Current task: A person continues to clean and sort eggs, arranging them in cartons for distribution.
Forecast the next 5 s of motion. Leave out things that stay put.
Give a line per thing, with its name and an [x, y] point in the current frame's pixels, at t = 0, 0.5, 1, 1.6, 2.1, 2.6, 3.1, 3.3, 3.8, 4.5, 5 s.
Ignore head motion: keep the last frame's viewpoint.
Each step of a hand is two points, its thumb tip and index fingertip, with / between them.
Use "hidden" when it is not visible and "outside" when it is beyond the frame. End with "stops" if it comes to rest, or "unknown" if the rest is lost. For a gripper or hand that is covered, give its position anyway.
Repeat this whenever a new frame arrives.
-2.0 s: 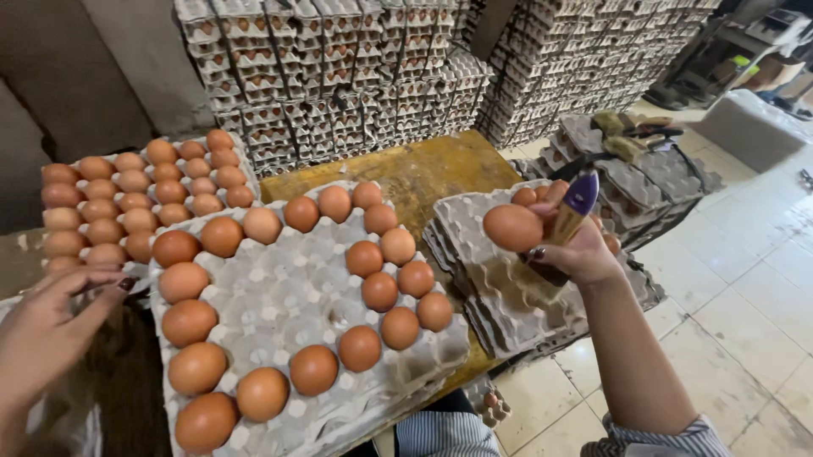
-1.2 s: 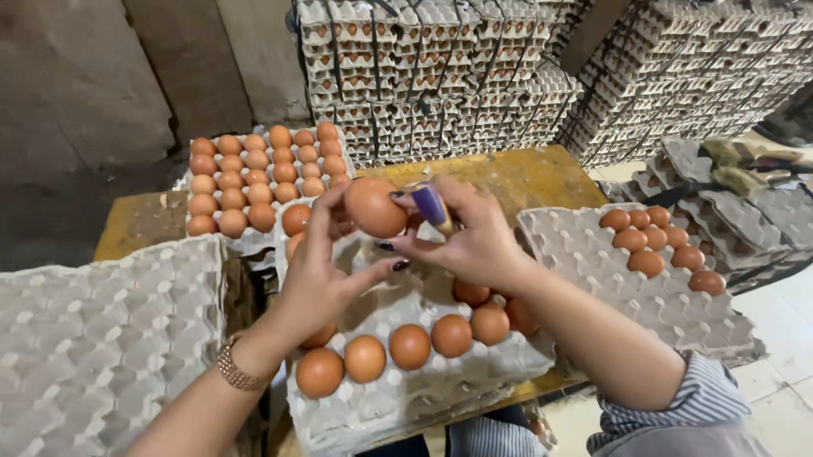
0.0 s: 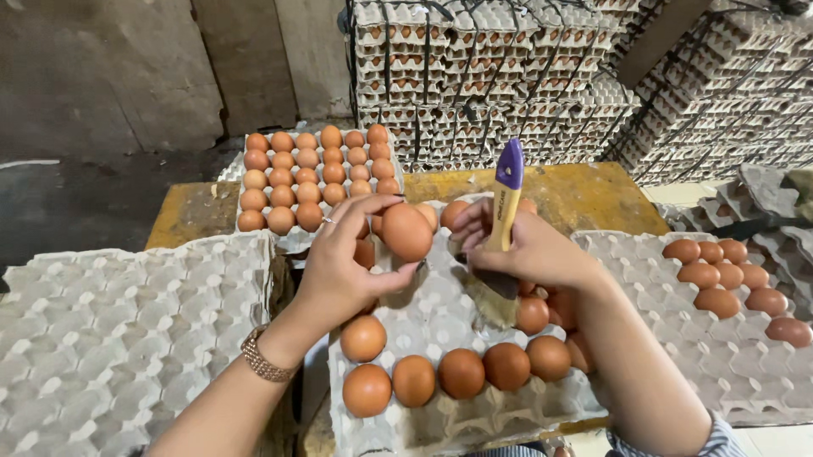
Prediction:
brush with purple-tipped wooden handle: [502, 228] [590, 211] [540, 201] [544, 252] [535, 261] [544, 233] [539, 267] [539, 280] [547, 243] [536, 258] [525, 269]
brown egg: [406, 232] [407, 235] [429, 265] [424, 266] [416, 251] [421, 254] [423, 262] [419, 255] [419, 257] [414, 252] [419, 261]
left hand: [418, 269]/[397, 200] [412, 273]/[404, 208] [423, 297]/[423, 233] [424, 300]/[423, 236] [412, 287]/[414, 222] [422, 290]/[422, 227] [423, 295]/[423, 230] [419, 288]/[422, 221] [420, 292]/[424, 222] [415, 291]/[419, 213] [422, 298]/[416, 202]
right hand: [460, 265]/[449, 223] [493, 263]/[518, 227] [473, 224]/[501, 214] [473, 267]/[492, 248] [477, 283]/[487, 270] [479, 264]/[494, 241] [473, 264]/[489, 250] [477, 284]/[491, 273] [479, 247]/[500, 235] [472, 280]/[487, 261] [467, 268]/[483, 252]

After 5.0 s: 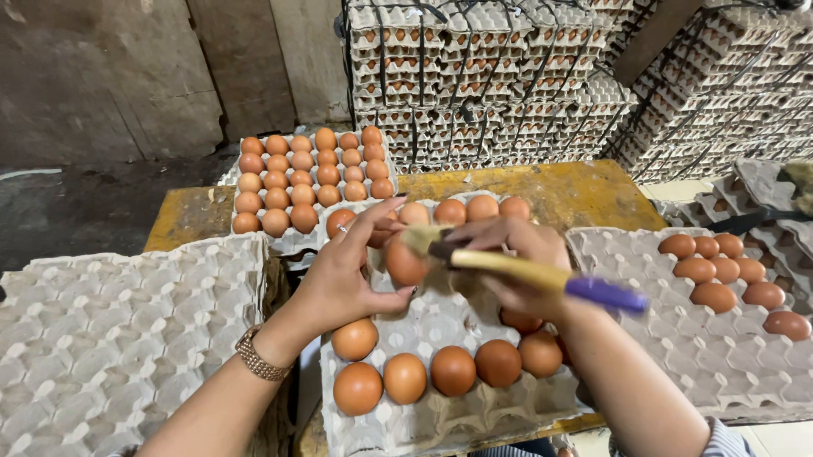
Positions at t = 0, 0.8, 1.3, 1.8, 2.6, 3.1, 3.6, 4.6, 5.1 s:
brush with purple-tipped wooden handle: [511, 265] [526, 233] [499, 253] [522, 234] [527, 235] [531, 245] [529, 260] [531, 248] [496, 250]
left hand: [411, 296]/[402, 200] [410, 289]/[411, 227] [409, 287]/[409, 225] [409, 283]/[408, 225] [410, 280]/[413, 226] [415, 283]/[410, 214] [412, 288]/[399, 200] [414, 291]/[399, 213] [409, 285]/[394, 215]
right hand: [453, 265]/[469, 249] [470, 244]/[487, 221] [456, 252]/[467, 237] [460, 249]/[474, 228] [467, 251]/[478, 232] [470, 240]/[484, 218] [456, 263]/[475, 242] [466, 256]/[468, 234] [476, 253]/[462, 241]

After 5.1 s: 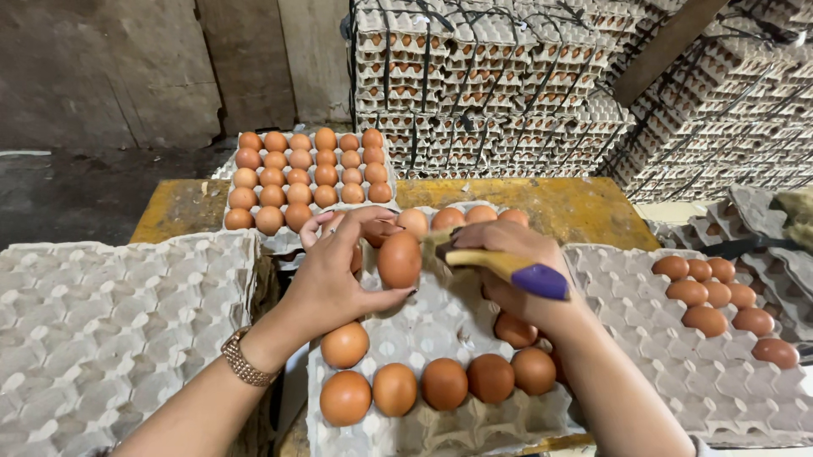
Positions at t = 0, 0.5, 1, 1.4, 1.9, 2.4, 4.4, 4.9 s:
brush with purple-tipped wooden handle: [495, 261] [517, 256] [556, 259] [484, 240] [451, 271] [495, 249] [618, 292] [569, 281]
brown egg: [399, 259] [392, 253] [395, 255] [402, 257] [410, 275] [441, 253] hidden hidden
left hand: [405, 292]/[394, 220] [400, 282]/[407, 227] [400, 284]/[399, 211] [402, 287]/[412, 222] [409, 298]/[419, 245] [413, 280]/[395, 270] unknown
right hand: [475, 263]/[462, 250] [465, 265]/[457, 248] [491, 230]/[510, 212] [471, 244]/[462, 216] [451, 280]/[429, 237] [463, 258]/[454, 215] [494, 304]/[477, 271] [467, 307]/[450, 262]

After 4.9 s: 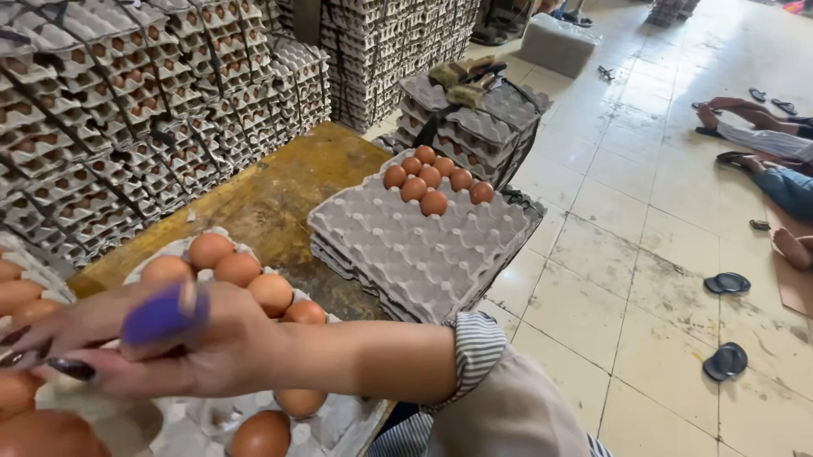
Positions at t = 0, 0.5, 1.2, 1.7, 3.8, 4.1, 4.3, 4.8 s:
brush with purple-tipped wooden handle: [140, 345] [65, 433] [148, 294] [167, 293] [336, 266] stops
brown egg: hidden [35, 436] [194, 297] [192, 297] [191, 288] stops
brown egg: [480, 193] [480, 193] [480, 193] [480, 193] [480, 193] [480, 193] [480, 193] [452, 173]
right hand: [121, 418]/[52, 393] [91, 437]/[17, 391] [176, 312]/[190, 276] [206, 287]/[162, 280] unknown

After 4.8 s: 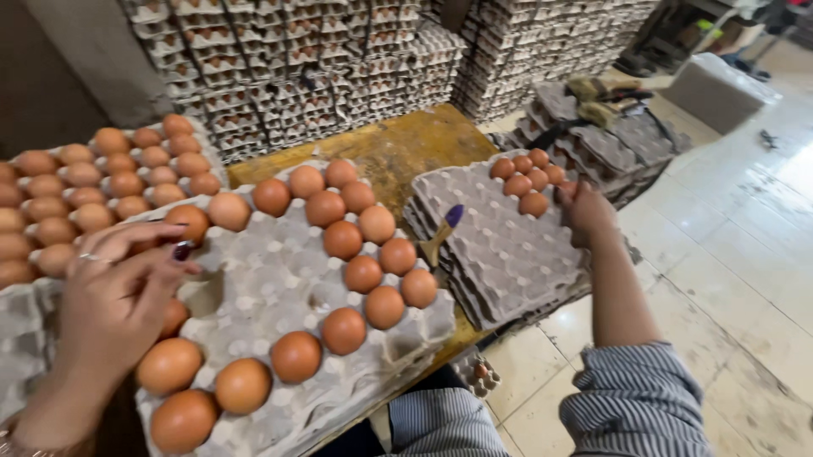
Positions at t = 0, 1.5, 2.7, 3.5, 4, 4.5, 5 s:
brush with purple-tipped wooden handle: [440, 237] [440, 237] [440, 237] [440, 237] [440, 237] [440, 237] [431, 223]
brown egg: [555, 175] [305, 219] [252, 297] [270, 317] stops
brown egg: [565, 192] [340, 269] [339, 221] [374, 268] [369, 310] [289, 262] [284, 257]
left hand: [176, 254]/[196, 269] [197, 261]/[180, 234] [240, 336]/[229, 266] [319, 335]/[312, 250] [353, 349]/[349, 291] [281, 299]/[281, 241] [278, 285]/[289, 230]
right hand: [558, 191]/[574, 192] [321, 194]/[296, 200] [323, 151]/[293, 188] [381, 202]/[353, 223] [404, 250]/[362, 236] [478, 233]/[493, 211] [428, 236]/[440, 222]

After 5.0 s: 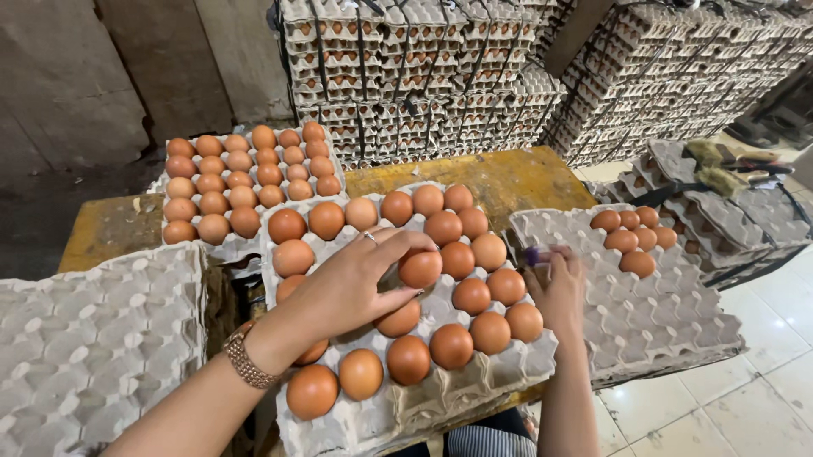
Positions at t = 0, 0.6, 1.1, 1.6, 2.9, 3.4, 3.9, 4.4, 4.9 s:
brush with purple-tipped wooden handle: [531, 259] [588, 290] [546, 314] [569, 325] [538, 368] [556, 347] [526, 349] [516, 350] [510, 352]
left hand: [416, 289]/[438, 243] [429, 301]/[426, 218] [422, 296]/[414, 226] [412, 297]/[415, 216] [411, 285]/[417, 253] [415, 286]/[419, 237] [409, 258]/[422, 230] [406, 246]/[426, 226] [411, 249]/[433, 236]
right hand: [526, 271]/[541, 260] [559, 276]/[583, 272] [495, 305]/[519, 295] [521, 302]/[553, 302] [479, 337]/[501, 340] [506, 302]/[500, 313] [499, 354]/[512, 338] [473, 354]/[512, 333] [481, 346]/[518, 342]

